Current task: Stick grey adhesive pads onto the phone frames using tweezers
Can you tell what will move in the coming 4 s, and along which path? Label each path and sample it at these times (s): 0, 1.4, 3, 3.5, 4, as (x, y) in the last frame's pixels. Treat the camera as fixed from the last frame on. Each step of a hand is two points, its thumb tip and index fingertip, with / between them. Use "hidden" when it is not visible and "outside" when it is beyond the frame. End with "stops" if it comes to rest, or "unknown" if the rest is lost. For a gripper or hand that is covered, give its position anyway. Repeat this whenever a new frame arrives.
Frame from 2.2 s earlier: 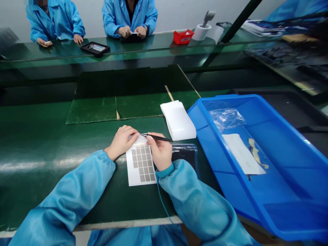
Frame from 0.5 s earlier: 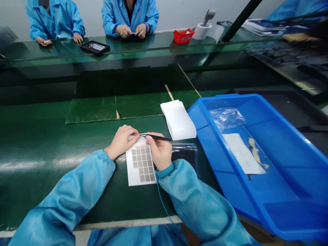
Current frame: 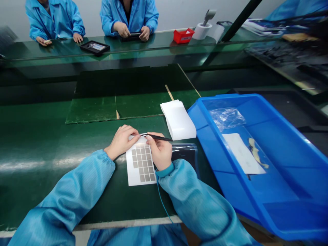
black tray with phone frame: (133, 37) (133, 37) (123, 86) (103, 101) (85, 115)
left hand: (139, 135)/(137, 137) (139, 134)/(137, 136) (123, 106)/(121, 103) unknown

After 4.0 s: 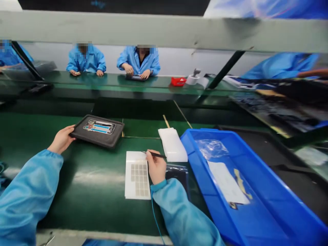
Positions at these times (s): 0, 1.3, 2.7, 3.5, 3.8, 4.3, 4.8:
black tweezers: (155, 154) (150, 162) (149, 165) (151, 165) (149, 165) (148, 166) (152, 164)
black tray with phone frame: (98, 129) (109, 172) stops
left hand: (76, 127)/(77, 127) (131, 165)/(133, 162) stops
right hand: (148, 153)/(147, 151) (140, 162)/(143, 160) (140, 167)/(142, 166) (141, 166)/(143, 165) (141, 166)/(143, 165) (140, 167)/(142, 166) (142, 165)/(145, 164)

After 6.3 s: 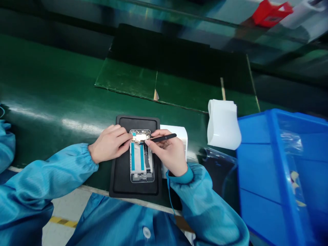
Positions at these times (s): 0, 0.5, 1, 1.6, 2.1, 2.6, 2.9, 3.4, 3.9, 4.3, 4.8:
left hand: (131, 140)/(132, 138) (131, 141)/(132, 139) (131, 141)/(132, 139) (131, 141)/(132, 139) (131, 141)/(132, 139) (131, 141)/(132, 139) (131, 141)/(132, 139) (130, 141)/(132, 138) (132, 144)/(134, 142) (133, 148)/(135, 146) (132, 149)/(135, 146)

